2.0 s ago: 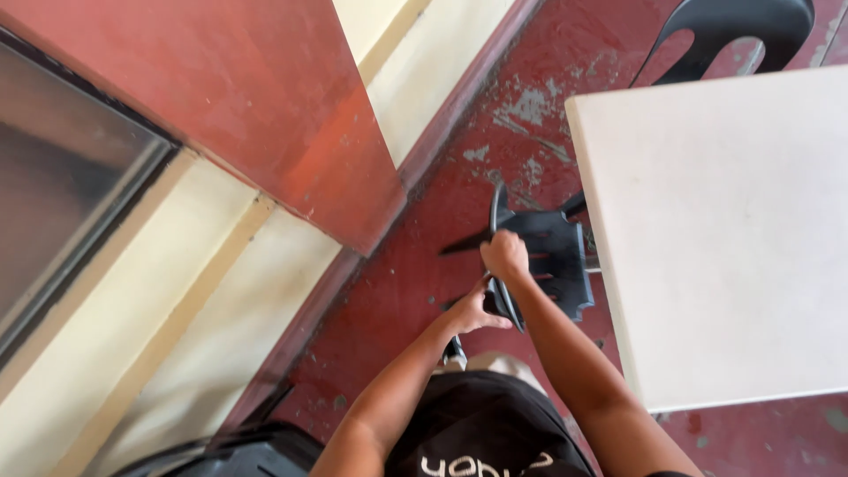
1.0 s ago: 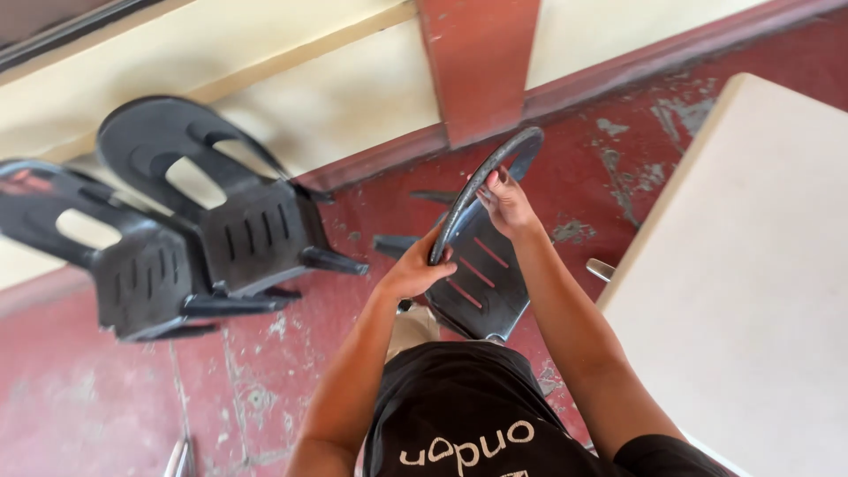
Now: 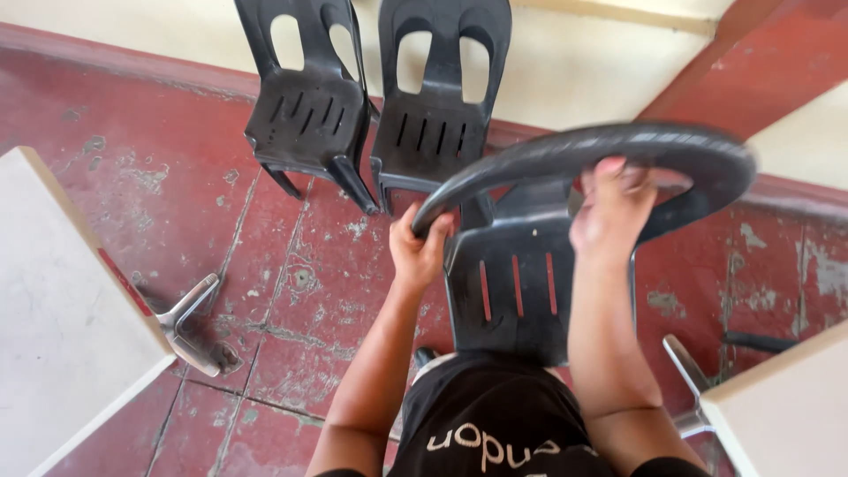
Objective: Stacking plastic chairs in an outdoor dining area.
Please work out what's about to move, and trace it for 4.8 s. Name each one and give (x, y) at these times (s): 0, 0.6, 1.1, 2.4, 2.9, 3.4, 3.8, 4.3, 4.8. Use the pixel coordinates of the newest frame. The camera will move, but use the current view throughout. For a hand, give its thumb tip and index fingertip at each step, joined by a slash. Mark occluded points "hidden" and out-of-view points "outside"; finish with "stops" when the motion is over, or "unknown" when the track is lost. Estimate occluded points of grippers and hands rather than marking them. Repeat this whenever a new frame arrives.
black plastic chair: (537, 232) (466, 203) (460, 144) (453, 112) (456, 112) (459, 111) (439, 85) (455, 101) (455, 101)
left hand: (457, 210)/(451, 231) (390, 147)/(380, 158) outside/(386, 18) outside outside outside outside outside (450, 36)/(459, 37)
right hand: (612, 162)/(627, 153) (502, 121)/(528, 147) outside/(522, 2) outside outside outside outside outside (470, 24)/(464, 35)

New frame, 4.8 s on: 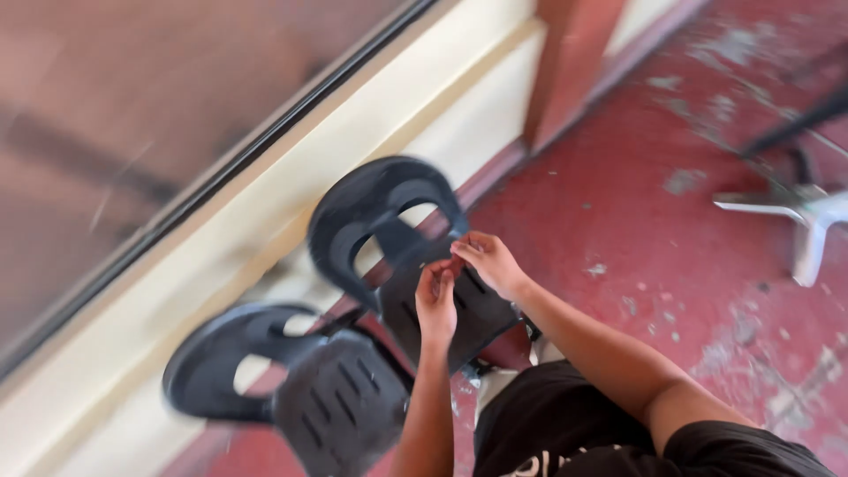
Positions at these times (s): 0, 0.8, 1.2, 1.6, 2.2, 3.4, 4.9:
left hand: (449, 271)/(454, 262) outside outside outside outside outside outside
right hand: (449, 245)/(451, 255) outside outside outside outside outside outside

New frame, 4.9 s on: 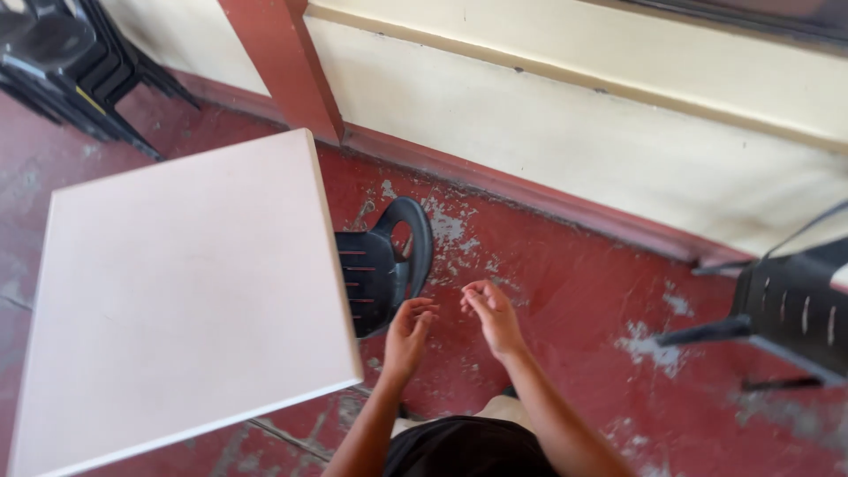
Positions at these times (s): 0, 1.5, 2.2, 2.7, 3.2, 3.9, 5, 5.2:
black plastic chair: (382, 265) (423, 299) (458, 435) outside outside outside outside outside
left hand: (428, 315)/(430, 301) (477, 326)/(464, 324) (528, 466)/(525, 474) outside outside outside outside outside
right hand: (468, 291)/(463, 289) (461, 286)/(468, 282) (482, 423)/(504, 417) outside outside outside outside outside

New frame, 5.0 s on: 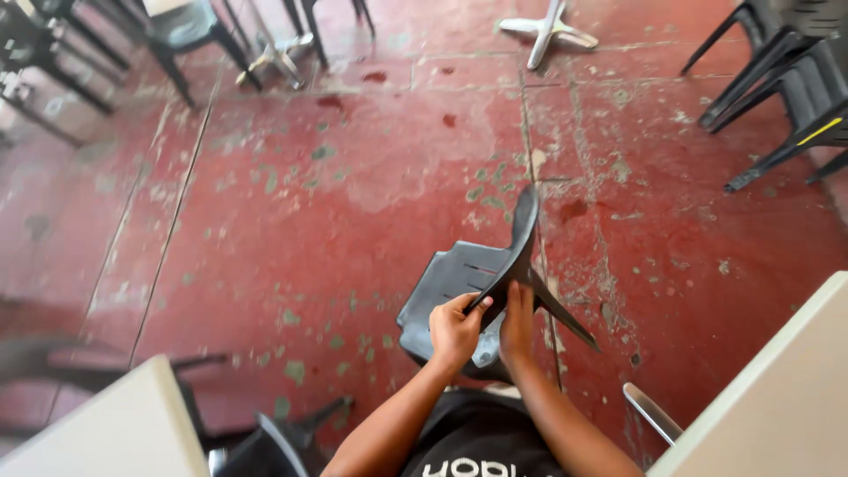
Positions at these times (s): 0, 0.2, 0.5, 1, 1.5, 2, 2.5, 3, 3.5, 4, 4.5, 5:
black plastic chair: (480, 291) (479, 236) (512, 161) (628, 30) outside outside outside outside outside outside outside outside
left hand: (489, 299)/(487, 300) (493, 231)/(492, 232) (540, 138)/(542, 127) (657, 34)/(659, 37) outside/(712, 23) outside outside outside outside outside outside outside
right hand: (514, 283)/(509, 289) (510, 232)/(497, 250) (545, 155)/(549, 164) (662, 52)/(658, 52) outside outside outside outside outside outside outside outside

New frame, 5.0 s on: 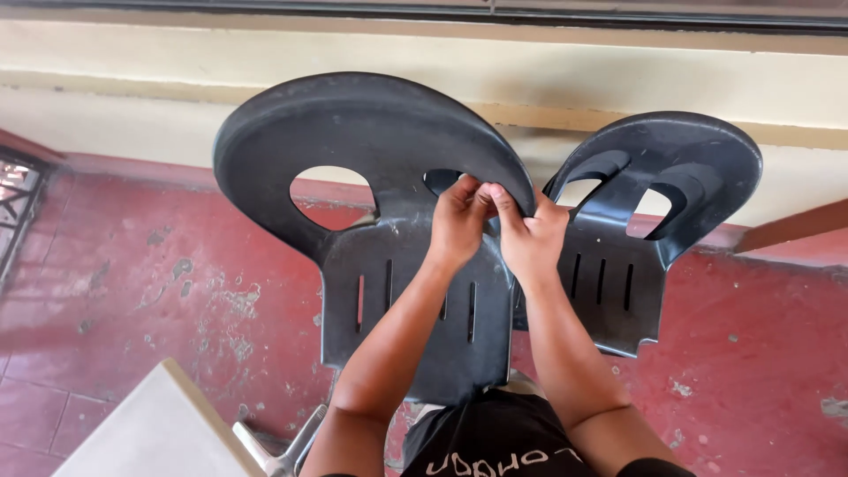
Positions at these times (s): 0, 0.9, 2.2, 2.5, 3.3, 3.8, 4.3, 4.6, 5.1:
black plastic chair: (404, 238) (455, 216) (455, 216) hidden hidden hidden hidden hidden hidden
left hand: (497, 176)/(501, 192) (438, 180)/(450, 168) outside outside outside outside outside unknown
right hand: (490, 182)/(498, 211) (478, 169)/(474, 159) outside outside outside outside unknown

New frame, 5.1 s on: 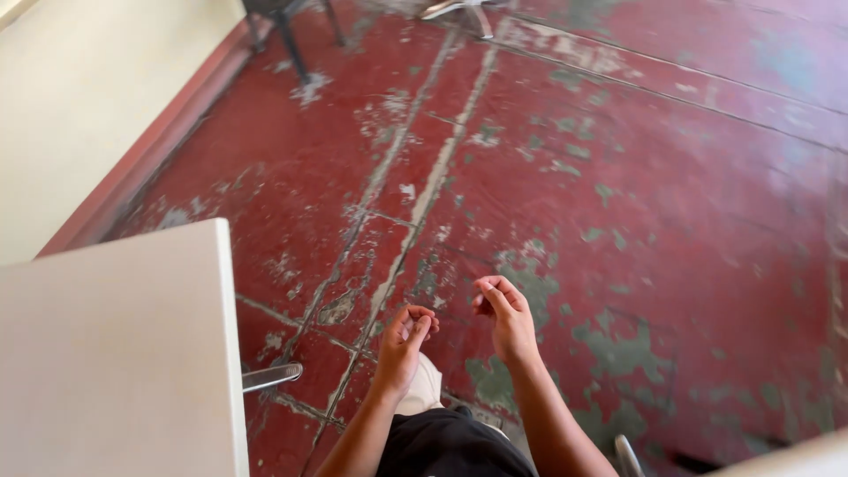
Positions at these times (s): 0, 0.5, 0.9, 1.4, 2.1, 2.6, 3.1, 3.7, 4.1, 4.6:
left hand: (428, 321)/(434, 320) (365, 151)/(370, 150) (374, 42)/(377, 42) outside outside outside outside outside outside outside
right hand: (488, 285)/(478, 286) (409, 117)/(402, 122) (408, 24)/(399, 27) outside outside outside outside outside outside outside

